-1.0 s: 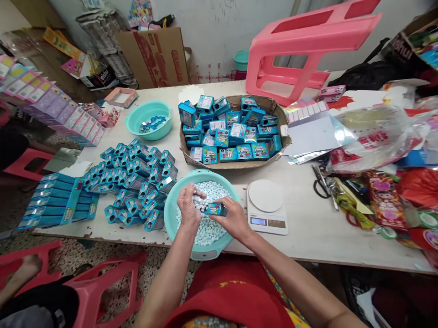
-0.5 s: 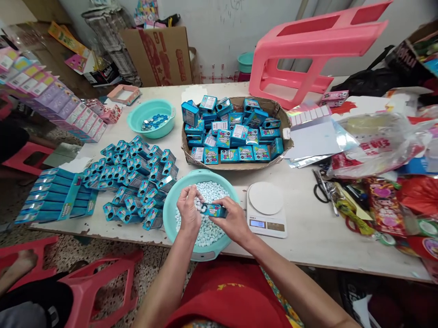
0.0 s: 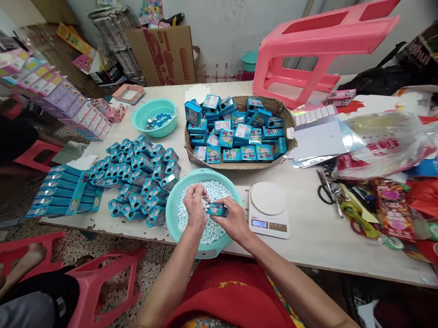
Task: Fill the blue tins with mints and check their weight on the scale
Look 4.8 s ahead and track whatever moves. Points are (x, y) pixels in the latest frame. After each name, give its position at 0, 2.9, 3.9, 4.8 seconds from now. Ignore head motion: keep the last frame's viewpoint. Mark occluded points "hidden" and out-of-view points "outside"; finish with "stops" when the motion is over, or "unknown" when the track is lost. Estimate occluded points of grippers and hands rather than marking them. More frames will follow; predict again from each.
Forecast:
blue mint tin: (216, 210) (273, 196) stops
blue mint tin: (242, 134) (219, 204) (218, 210) (215, 209)

